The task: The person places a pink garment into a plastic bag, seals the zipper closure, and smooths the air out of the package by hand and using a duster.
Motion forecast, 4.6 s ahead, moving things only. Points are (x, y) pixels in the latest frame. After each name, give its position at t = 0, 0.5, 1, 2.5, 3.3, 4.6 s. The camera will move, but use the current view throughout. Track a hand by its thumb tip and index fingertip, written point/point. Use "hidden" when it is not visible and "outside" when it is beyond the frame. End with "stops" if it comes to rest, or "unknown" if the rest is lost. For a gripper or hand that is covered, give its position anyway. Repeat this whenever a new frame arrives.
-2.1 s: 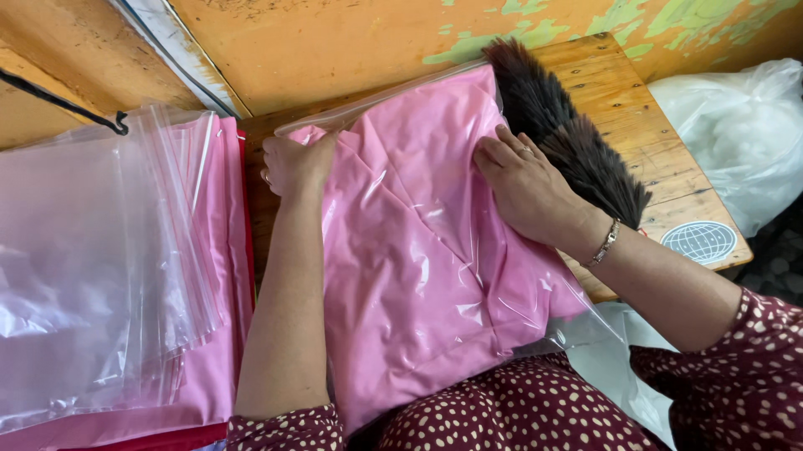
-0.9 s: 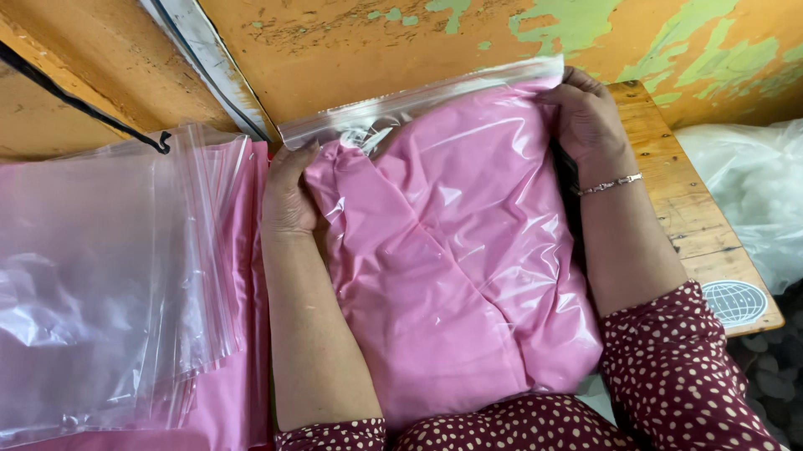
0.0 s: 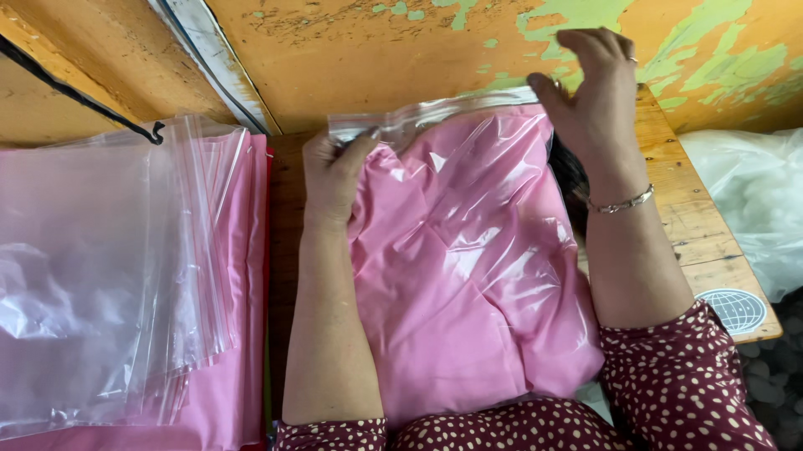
clear zip bag with pink garment: (462, 257) (473, 269) (470, 270) (476, 271) (478, 268) (450, 258)
left hand: (379, 133)/(377, 127) (429, 163)/(431, 156) (427, 156)/(418, 156) (421, 146)/(420, 154) (412, 141)/(411, 150) (303, 116)/(301, 125)
right hand: (533, 80)/(557, 38) (440, 165)/(446, 160) (440, 155)/(446, 160) (425, 163)/(433, 160) (430, 157)/(443, 153) (514, 118)/(516, 113)

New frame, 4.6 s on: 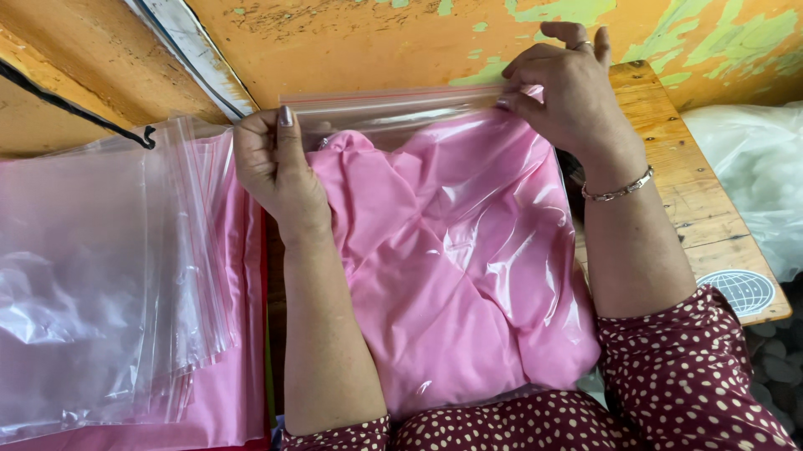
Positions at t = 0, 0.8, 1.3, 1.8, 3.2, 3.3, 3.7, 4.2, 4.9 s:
clear zip bag with pink garment: (445, 251) (449, 250) (450, 247) (447, 245) (436, 227) (430, 224) (431, 232) (434, 227) (435, 225)
left hand: (287, 113)/(287, 122) (306, 116)/(302, 122) (304, 119)/(301, 125) (296, 121)/(288, 126) (344, 142)/(318, 124) (338, 129)/(271, 104) (463, 257)/(428, 201) (472, 291)/(451, 230) (494, 366)/(473, 308)
right hand: (507, 104)/(510, 99) (570, 90)/(575, 86) (585, 80)/(594, 76) (587, 73)/(593, 66) (476, 242)/(462, 206) (454, 288)/(458, 222) (469, 289)/(471, 222) (480, 341)/(485, 265) (558, 316)/(549, 308)

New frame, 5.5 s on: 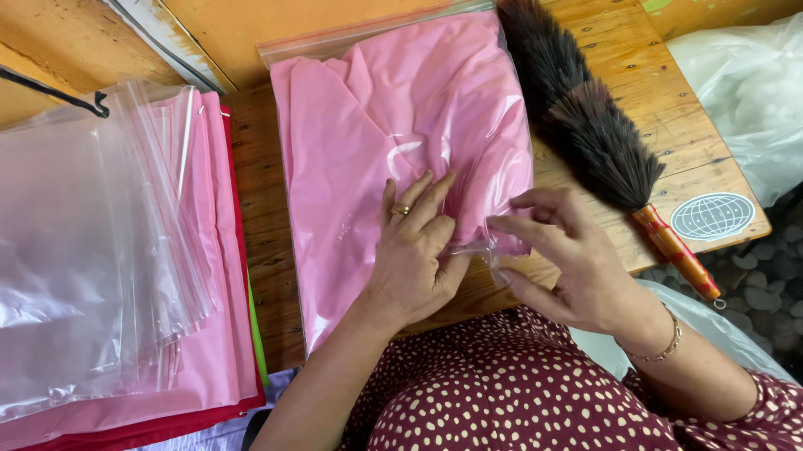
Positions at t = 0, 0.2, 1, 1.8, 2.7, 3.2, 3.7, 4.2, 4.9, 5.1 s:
clear zip bag with pink garment: (401, 169) (405, 169) (396, 178) (403, 185) (396, 198) (390, 203) (401, 207) (401, 203) (405, 205) (408, 202)
left hand: (465, 247)/(452, 249) (475, 255)/(468, 253) (477, 296)/(453, 204) (443, 260)/(427, 209) (425, 240)/(409, 189) (424, 182)/(409, 141) (425, 190)/(399, 129) (416, 176)/(397, 137) (376, 140)/(353, 101) (377, 135)/(353, 100)
right hand: (503, 273)/(493, 222) (508, 238)/(499, 226) (501, 251)/(476, 245) (537, 291)/(518, 253) (510, 201)/(480, 205) (445, 215)/(454, 151) (435, 171)/(439, 119) (426, 187)/(432, 134) (402, 125)/(422, 77) (403, 129)/(422, 78)

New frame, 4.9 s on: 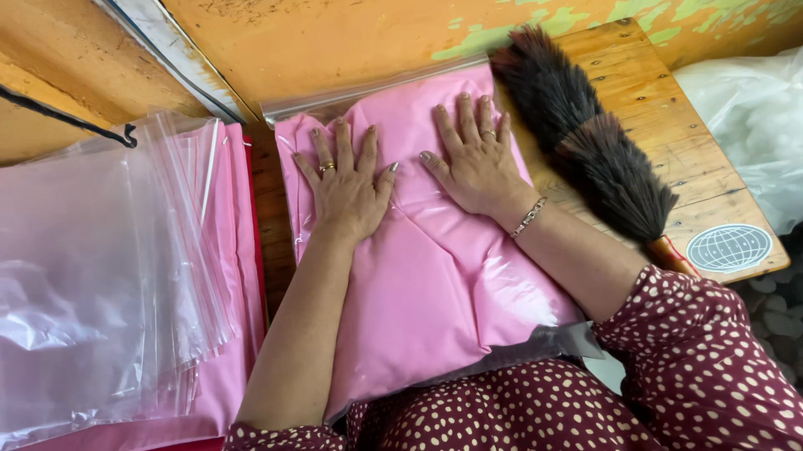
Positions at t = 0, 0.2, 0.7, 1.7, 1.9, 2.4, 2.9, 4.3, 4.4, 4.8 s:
clear zip bag with pink garment: (420, 232) (423, 229) (426, 229) (423, 227) (427, 223) (420, 220) (420, 198) (412, 205) stops
left hand: (392, 168)/(370, 131) (394, 164)/(371, 130) (398, 167)/(375, 132) (393, 159)/(363, 124) (389, 157)/(363, 122) (347, 165)/(287, 165) (406, 178)/(359, 118) (532, 245)/(538, 203) (519, 235)/(533, 210) (576, 259)/(545, 259)
right hand: (419, 155)/(438, 109) (420, 159)/(438, 110) (429, 136)/(446, 96) (451, 156)/(461, 104) (424, 197)/(420, 145) (489, 164)/(481, 124) (476, 126)/(480, 114) (483, 115)/(479, 95) (490, 106)/(477, 92) (492, 145)/(510, 137)

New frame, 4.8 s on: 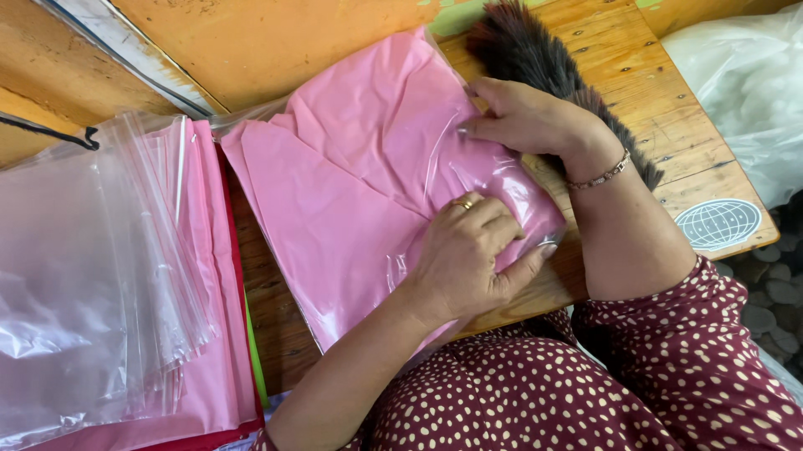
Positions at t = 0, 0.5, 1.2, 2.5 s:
clear zip bag with pink garment: (383, 198) (387, 200) (404, 213) (405, 210)
left hand: (543, 248)/(515, 248) (526, 262)/(503, 197) (444, 238)/(386, 167) (357, 125)/(339, 124)
right hand: (464, 129)/(483, 120) (462, 111)/(514, 121) (430, 154)/(424, 89) (397, 183)/(396, 130)

